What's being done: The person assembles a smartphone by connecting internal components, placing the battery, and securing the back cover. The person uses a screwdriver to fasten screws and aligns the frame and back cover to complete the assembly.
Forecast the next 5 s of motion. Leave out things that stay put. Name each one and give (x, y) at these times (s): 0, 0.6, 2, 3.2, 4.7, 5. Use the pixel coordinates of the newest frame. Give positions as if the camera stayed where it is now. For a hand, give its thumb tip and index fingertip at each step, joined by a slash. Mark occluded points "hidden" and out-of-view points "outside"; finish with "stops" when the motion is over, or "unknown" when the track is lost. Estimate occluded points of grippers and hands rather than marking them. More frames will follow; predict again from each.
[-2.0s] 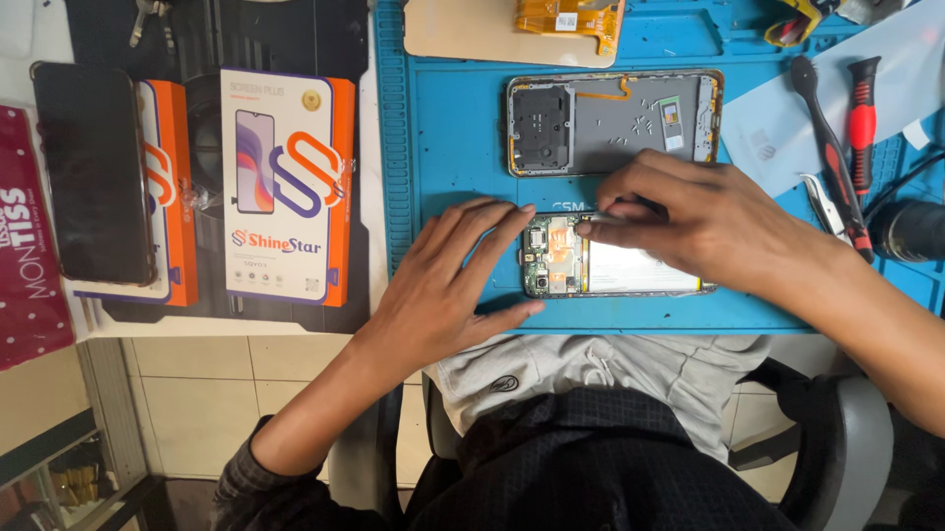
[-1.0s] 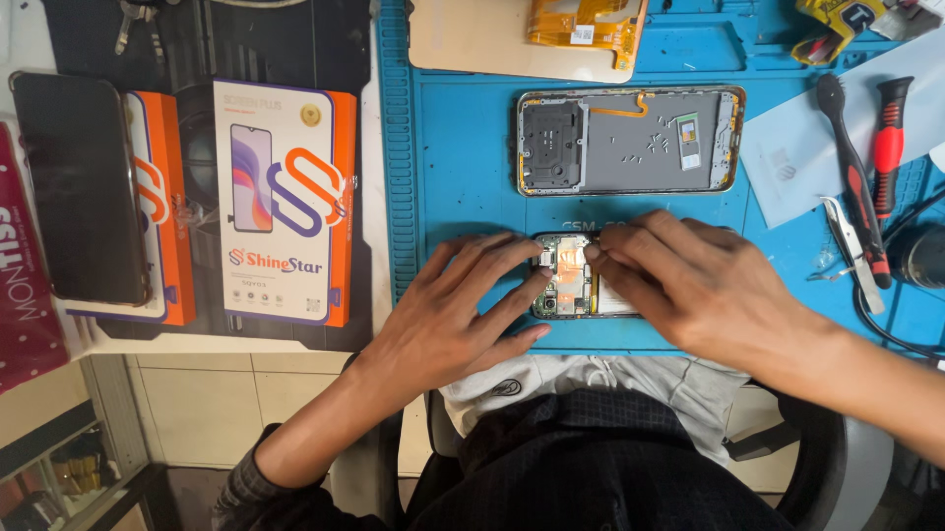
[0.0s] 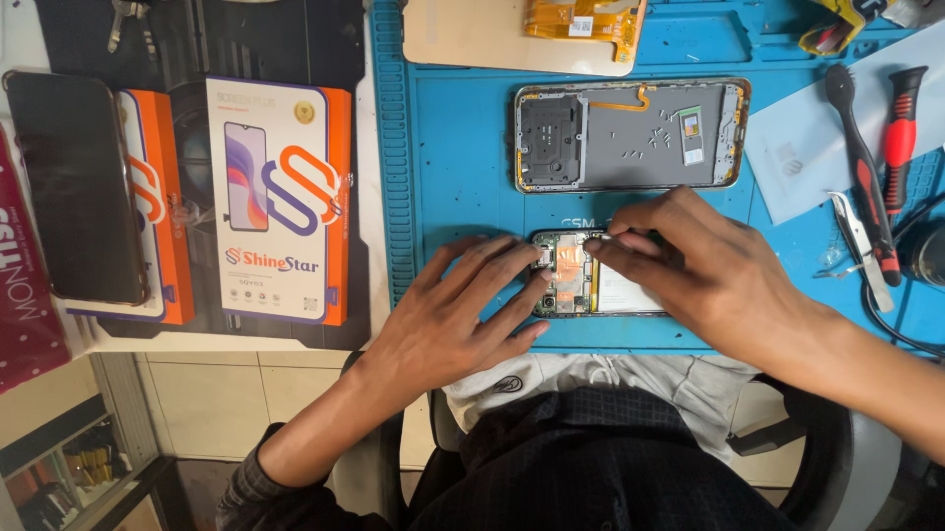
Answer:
left hand: (543, 331)/(539, 278) (539, 326)/(535, 279) (572, 335)/(582, 276) (571, 334)/(582, 269) (572, 320)/(580, 248) (572, 324)/(581, 252)
right hand: (620, 256)/(600, 243) (621, 286)/(600, 254) (613, 359)/(616, 333) (603, 344)/(609, 318) (597, 345)/(602, 318) (588, 358)/(602, 318)

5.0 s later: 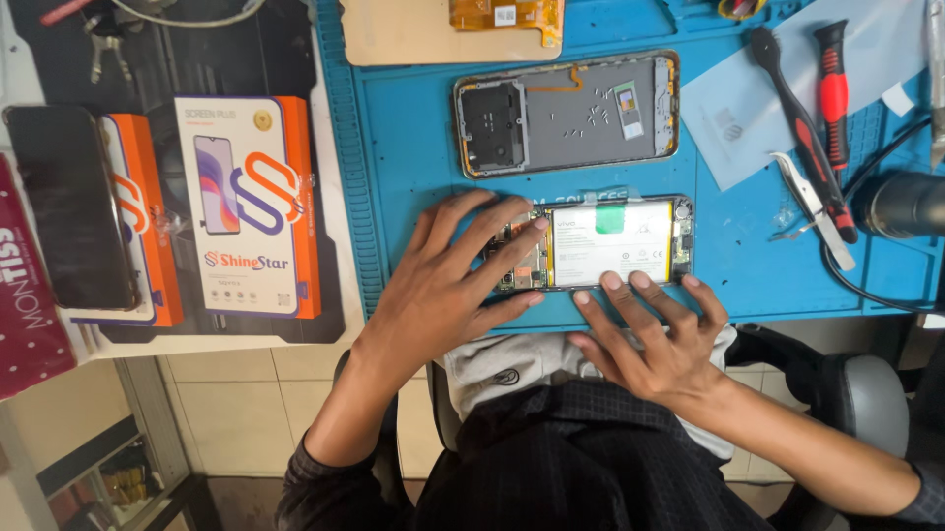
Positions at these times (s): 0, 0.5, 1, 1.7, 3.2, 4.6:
left hand: (540, 301)/(540, 228) (538, 302)/(537, 227) (538, 304)/(537, 227) (538, 304)/(537, 226) (540, 300)/(543, 227) (707, 349)/(757, 213)

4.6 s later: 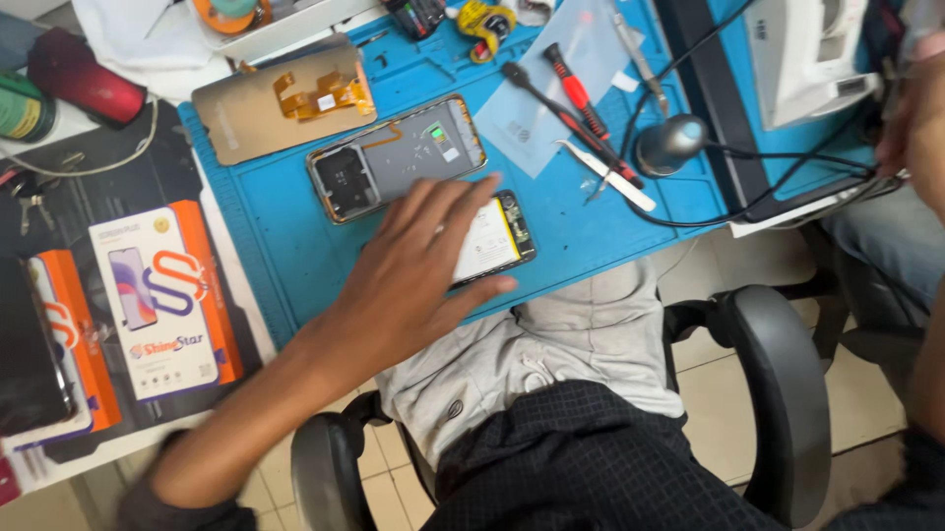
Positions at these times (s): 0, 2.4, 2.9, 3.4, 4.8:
clear adhesive tape strip: hidden (871, 120) (830, 112) (859, 142) (467, 295)

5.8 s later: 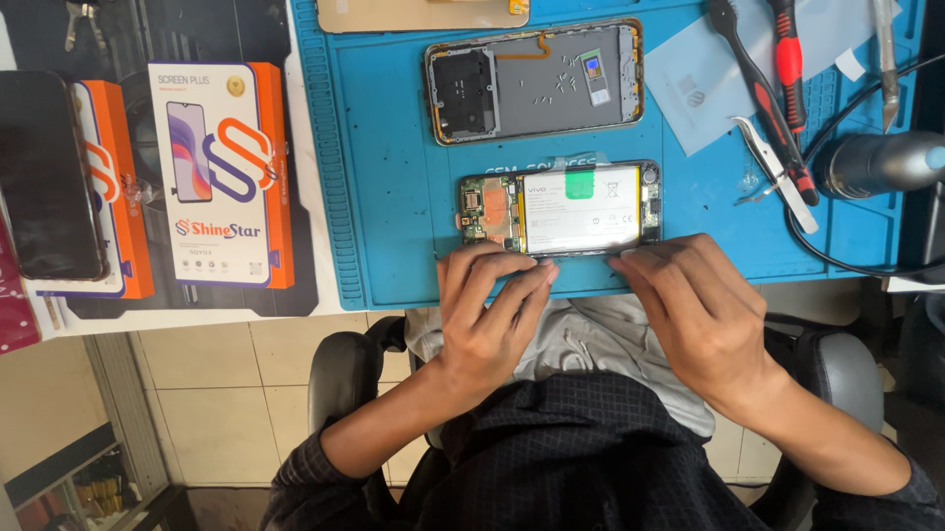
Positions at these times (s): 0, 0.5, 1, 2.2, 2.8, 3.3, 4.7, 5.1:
left hand: (550, 278)/(548, 268) (542, 273)/(542, 256) (544, 264)/(540, 254) (533, 243)/(500, 180) (556, 282)/(563, 248) (548, 281)/(547, 245) outside outside
right hand: (623, 262)/(633, 251) (626, 260)/(625, 241) (619, 252)/(626, 227) (629, 224)/(634, 151) (589, 302)/(596, 235) (599, 300)/(626, 232) outside outside

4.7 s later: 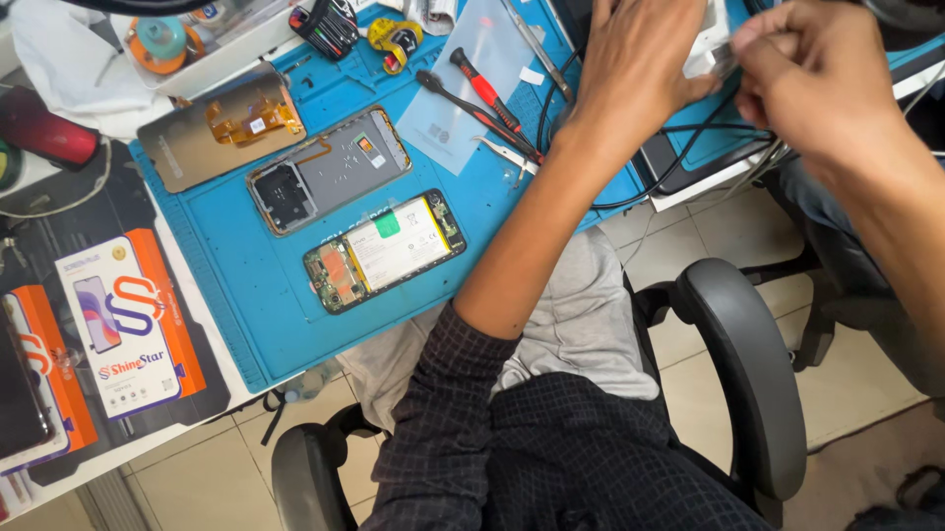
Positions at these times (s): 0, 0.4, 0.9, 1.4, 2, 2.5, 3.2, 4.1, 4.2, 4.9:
clear adhesive tape strip: (727, 56) (747, 90) (742, 88) (728, 111) (427, 223) (373, 213) (379, 182) (371, 200) (371, 215) (374, 228)
left hand: (712, 82)/(703, 3) (717, 82)/(705, 2) (705, 94)/(714, 3) (692, 78)/(709, 10) (359, 209)/(342, 180) (370, 229)/(349, 198) (353, 232)/(326, 177) (447, 294)/(392, 243) (454, 294)/(392, 242) (478, 296)/(414, 261)
right hand: (741, 40)/(740, 55) (768, 95)/(760, 112) (746, 95)/(752, 117) (732, 124)/(741, 134) (455, 234)/(443, 222) (398, 195)/(389, 187) (398, 190)/(403, 181) (394, 198)/(389, 186) (396, 208)/(390, 196) (388, 228)/(386, 215)

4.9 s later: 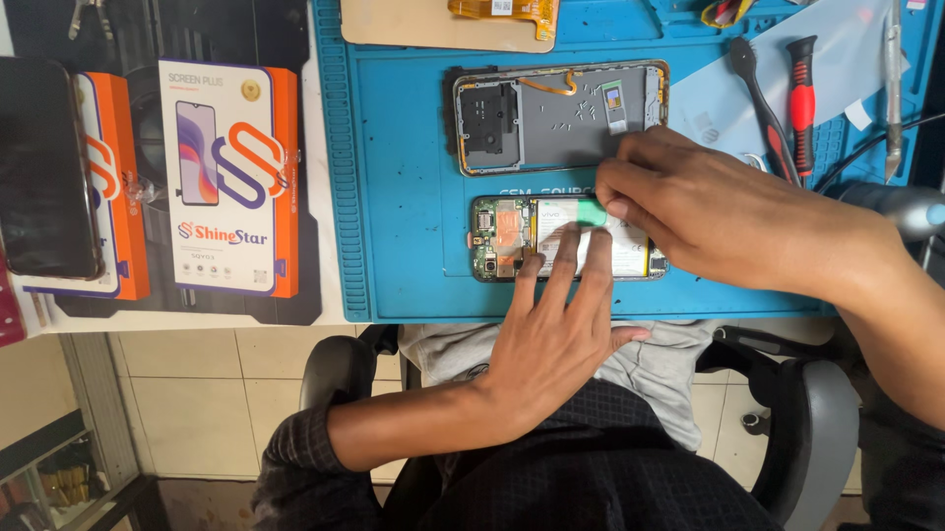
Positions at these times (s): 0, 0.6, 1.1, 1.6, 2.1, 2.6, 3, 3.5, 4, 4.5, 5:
left hand: (645, 334)/(591, 255) (642, 330)/(603, 246) (646, 327)/(609, 241) (645, 328)/(606, 242) (643, 324)/(606, 240) (641, 319)/(610, 237) (641, 320)/(610, 238) (616, 324)/(592, 223) (585, 304)/(551, 226) (589, 301)/(557, 210) (569, 296)/(542, 206)
right hand: (611, 220)/(604, 195) (603, 219)/(610, 196) (599, 215)/(619, 201) (602, 207)/(624, 201) (602, 209)/(627, 202) (606, 213)/(647, 207) (616, 209)/(663, 201) (631, 240)/(629, 196) (605, 287)/(612, 219) (597, 288)/(617, 218) (627, 262)/(667, 211)

